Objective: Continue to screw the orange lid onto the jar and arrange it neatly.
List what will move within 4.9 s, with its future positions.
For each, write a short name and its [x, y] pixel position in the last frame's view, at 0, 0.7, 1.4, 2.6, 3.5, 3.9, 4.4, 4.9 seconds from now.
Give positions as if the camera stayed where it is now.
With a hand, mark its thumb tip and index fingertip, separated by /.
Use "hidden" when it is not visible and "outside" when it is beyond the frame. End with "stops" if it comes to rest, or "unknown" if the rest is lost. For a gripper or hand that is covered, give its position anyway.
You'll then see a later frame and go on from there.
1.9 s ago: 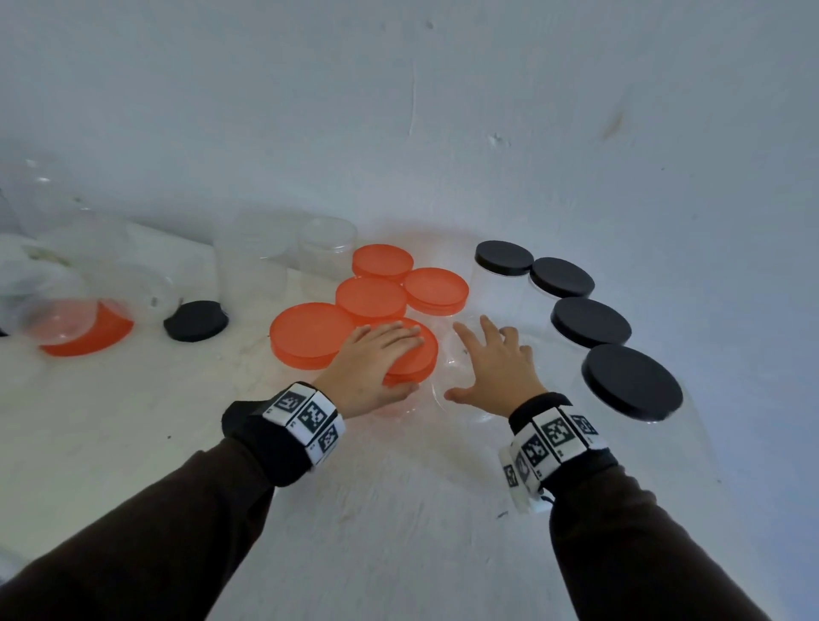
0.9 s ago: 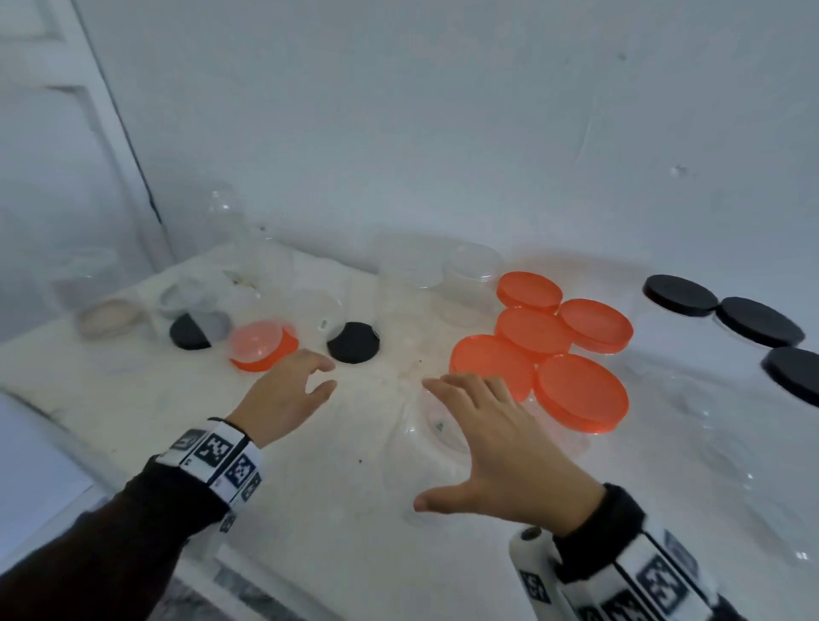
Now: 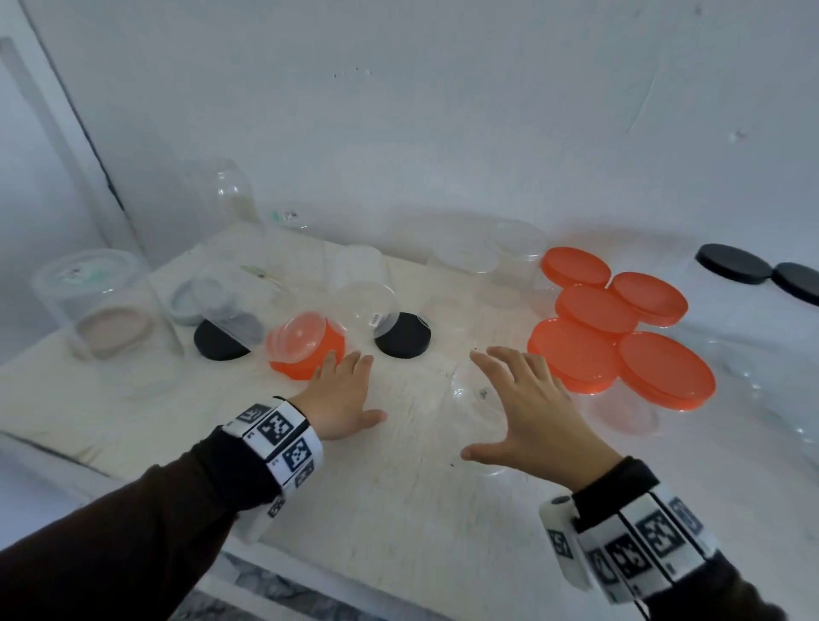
orange lid: [306, 346] [376, 383] [397, 399] [483, 411] [491, 418] [480, 425] stops
wide clear plastic jar: [481, 414] [472, 414] [496, 417] [484, 460] [480, 469] [475, 475] stops
left hand: [386, 412]/[368, 352] [396, 445]/[405, 370] [394, 446]/[413, 385] [492, 471]/[506, 393] [462, 477]/[471, 351] [466, 477]/[481, 378] [464, 474]/[477, 380] [468, 479]/[479, 384]
right hand: [454, 453]/[469, 348] [452, 459]/[455, 350] [477, 461]/[516, 372] [489, 484]/[513, 407] [501, 473]/[509, 358] [497, 471]/[439, 375] [451, 460]/[468, 366] [464, 463]/[445, 368]

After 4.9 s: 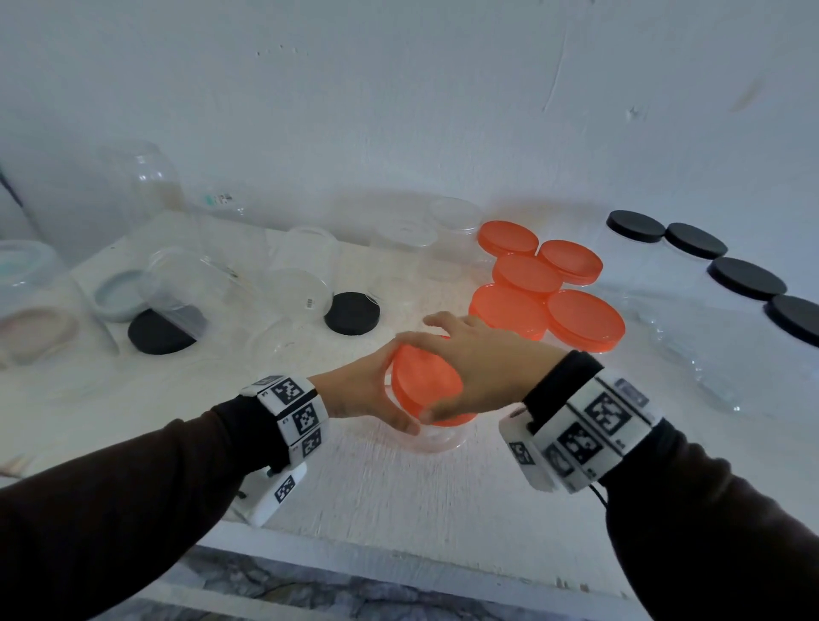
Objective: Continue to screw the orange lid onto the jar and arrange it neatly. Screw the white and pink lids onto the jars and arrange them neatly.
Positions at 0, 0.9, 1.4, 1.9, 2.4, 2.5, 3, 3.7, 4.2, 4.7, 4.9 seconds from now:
orange lid: [431, 382] [432, 385] [434, 386] [441, 391] [554, 379] [570, 374] [607, 362] [624, 358] stops
wide clear plastic jar: [431, 431] [428, 435] [433, 438] [439, 447] [566, 429] [583, 422] [638, 407] hidden hidden hidden hidden
clear jar with orange lid: [508, 312] [508, 312] [508, 312] [508, 312] [508, 312] [508, 312] [534, 323] [543, 320] stops
translucent white lid: hidden hidden hidden hidden hidden hidden hidden hidden [219, 395] [233, 396] [244, 403]
left hand: [423, 433]/[427, 348] [422, 432]/[429, 352] [426, 438]/[433, 354] [431, 440]/[437, 357] [493, 359]/[463, 309] [514, 350]/[468, 300] [541, 339]/[498, 304] [399, 341]/[393, 329] [269, 414]/[204, 357] [266, 422]/[224, 370] [290, 423]/[251, 370]
right hand: [418, 416]/[394, 334] [437, 423]/[384, 362] [434, 429]/[383, 364] [436, 433]/[406, 355] [550, 417]/[538, 356] [567, 408]/[556, 352] [630, 392]/[596, 347] [538, 367]/[537, 327] [494, 355]/[499, 312] [492, 357]/[500, 314] [484, 347]/[494, 303]

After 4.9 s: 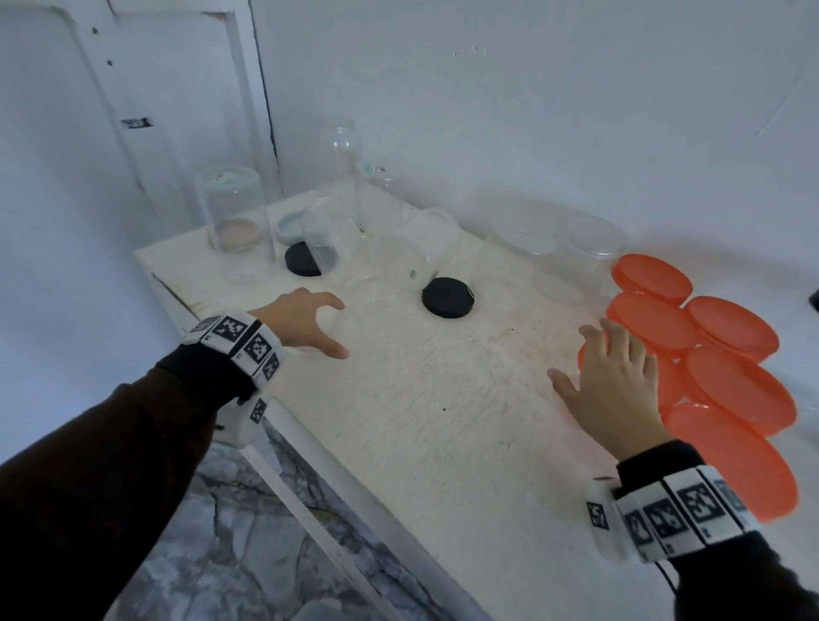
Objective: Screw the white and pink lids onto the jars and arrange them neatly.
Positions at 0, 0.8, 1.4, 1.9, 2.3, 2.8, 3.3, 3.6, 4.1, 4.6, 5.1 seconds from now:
translucent white lid: [325, 327] [403, 195] [418, 195] [423, 207] [433, 213] [466, 237] [487, 299] [492, 304] [479, 293] [462, 289] [461, 288]
clear plastic jar: [516, 260] [514, 249] [504, 267] [504, 307] [493, 327] [492, 346] [479, 357] [477, 358] [459, 327] [454, 339] [451, 339]
left hand: [348, 356]/[343, 306] [416, 226]/[428, 172] [428, 232]/[450, 175] [431, 247]/[465, 192] [443, 255]/[474, 200] [467, 281]/[502, 235] [481, 337]/[524, 299] [480, 343]/[527, 304] [461, 340]/[499, 257] [463, 343]/[493, 284] [463, 342]/[493, 283]
right hand: [551, 372]/[585, 333] [485, 252]/[525, 209] [480, 282]/[521, 219] [471, 327]/[540, 294] [455, 345]/[527, 309] [466, 361]/[529, 340] [466, 367]/[520, 332] [463, 364]/[523, 327] [486, 334]/[551, 288] [456, 316]/[468, 267] [444, 312]/[480, 264]

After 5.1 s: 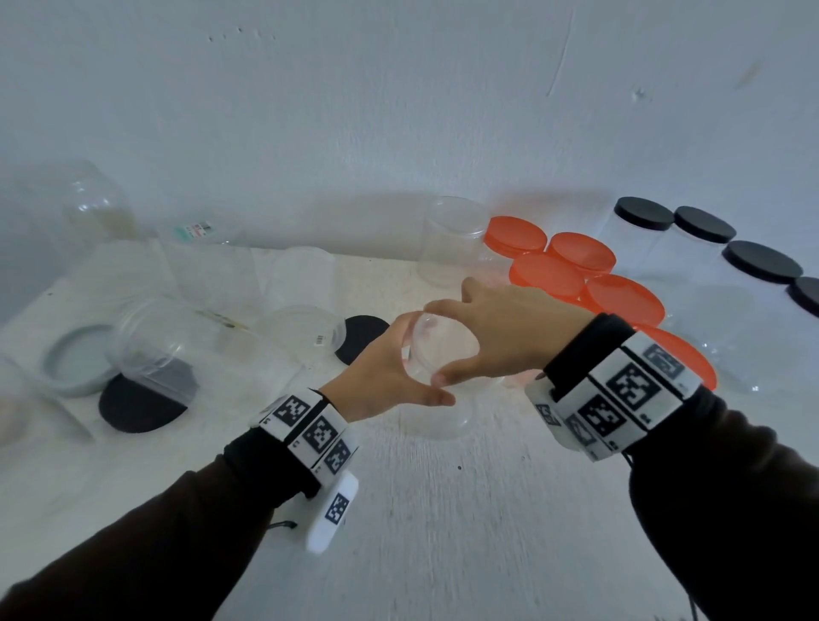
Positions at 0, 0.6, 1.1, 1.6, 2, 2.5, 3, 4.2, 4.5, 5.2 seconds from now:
translucent white lid: [447, 348] [448, 348] [458, 348] [466, 301] [462, 259] [468, 249] stops
clear plastic jar: [439, 398] [439, 397] [445, 398] [453, 340] [460, 300] [459, 291] [466, 300] stops
tall clear threaded jar: [189, 356] [189, 356] [189, 356] [189, 356] [189, 356] [189, 356] [189, 356] [290, 327] [339, 325] [342, 350]
tall clear jar with label: outside outside outside outside outside outside outside [199, 363] [226, 338] [199, 345]
left hand: [456, 396]/[433, 312] [452, 395]/[433, 313] [460, 401]/[440, 316] [304, 292]/[291, 260] [294, 339]/[274, 309] [287, 334]/[279, 309] [178, 309]/[173, 279] [248, 357]/[210, 275] [268, 333]/[230, 256] [127, 360]/[116, 316]
right hand: [432, 380]/[418, 301] [461, 391]/[402, 331] [454, 390]/[414, 326] [454, 330]/[448, 298] [454, 278]/[454, 256] [459, 269]/[459, 248] [314, 287]/[319, 245] [334, 369]/[361, 283] [361, 374]/[399, 288] [351, 408]/[401, 313]

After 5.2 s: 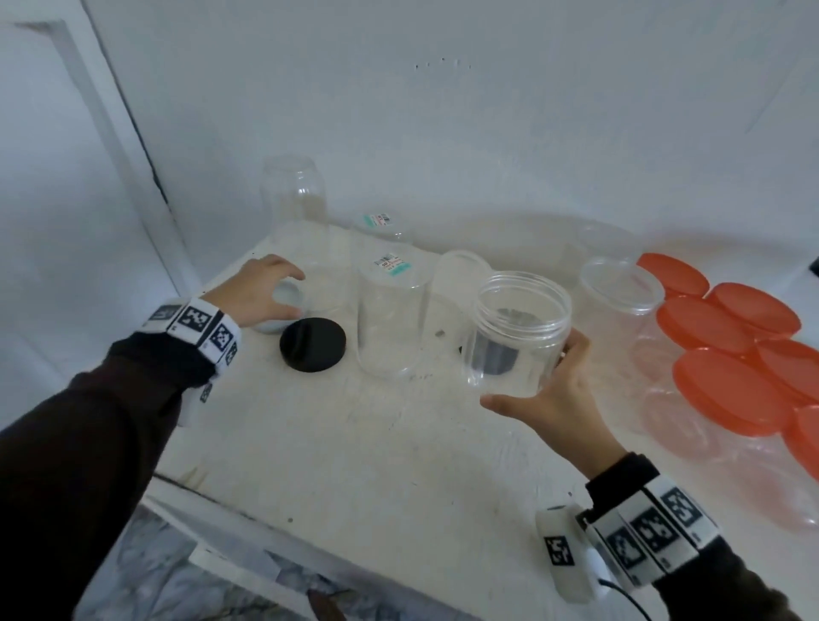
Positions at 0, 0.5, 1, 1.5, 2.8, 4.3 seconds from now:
pale grey-white lid: [280, 305] [281, 295] [371, 209] [551, 314] [538, 318] [536, 326]
tall clear threaded jar: [514, 338] [521, 350] [523, 351] [530, 377] [513, 380] [510, 377]
left hand: [304, 313]/[301, 278] [299, 318]/[291, 267] [400, 242]/[374, 156] [577, 348]/[571, 273] [545, 380]/[520, 292] [523, 381]/[523, 301]
right hand: [481, 400]/[544, 326] [488, 401]/[547, 329] [490, 404]/[546, 333] [490, 405]/[548, 334] [525, 355]/[496, 272] [499, 350]/[493, 277]

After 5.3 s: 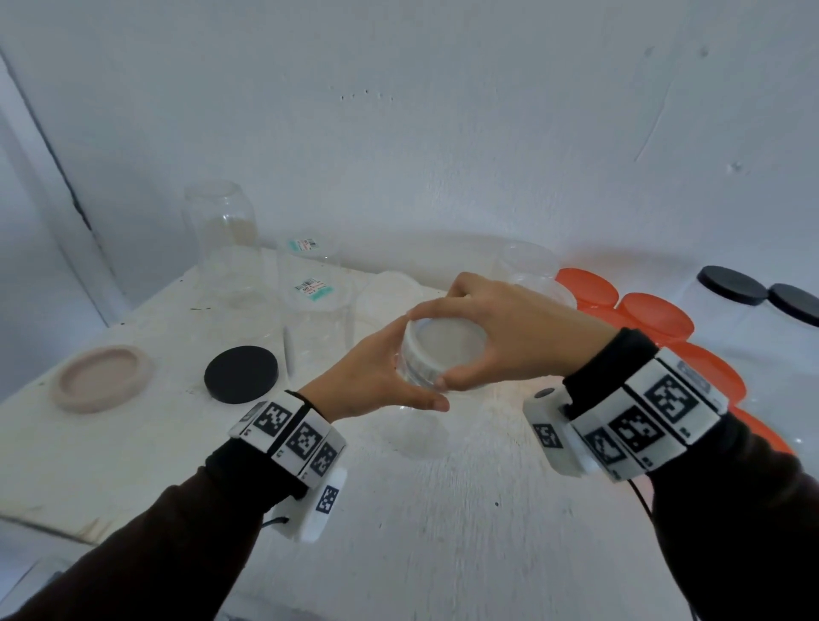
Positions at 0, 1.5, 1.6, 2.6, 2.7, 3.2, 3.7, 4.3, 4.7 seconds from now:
pale grey-white lid: [445, 346] [396, 205] [393, 201] [382, 200] stops
tall clear threaded jar: [425, 399] [388, 245] [386, 243] [379, 239] stops
tall clear jar with label: [317, 330] [317, 330] [317, 330] [317, 330] [317, 330] [300, 342] [372, 340] [461, 369] [486, 385]
black lid: [241, 374] [241, 374] [241, 374] [241, 374] [241, 374] [251, 373] [251, 355] [365, 313] [442, 311]
left hand: [453, 406]/[450, 313] [368, 267]/[353, 270] [366, 266]/[354, 271] [279, 224]/[287, 216] [246, 249]/[256, 244] [252, 409]/[267, 346] [259, 383]/[265, 327] [376, 347]/[384, 282] [454, 343]/[452, 283]
right hand: [425, 378]/[401, 309] [387, 220]/[388, 192] [387, 217]/[385, 198] [343, 250]/[335, 228] [322, 277]/[314, 246] [323, 351]/[266, 280] [413, 383]/[425, 312] [463, 436]/[497, 375] [481, 450]/[511, 389]

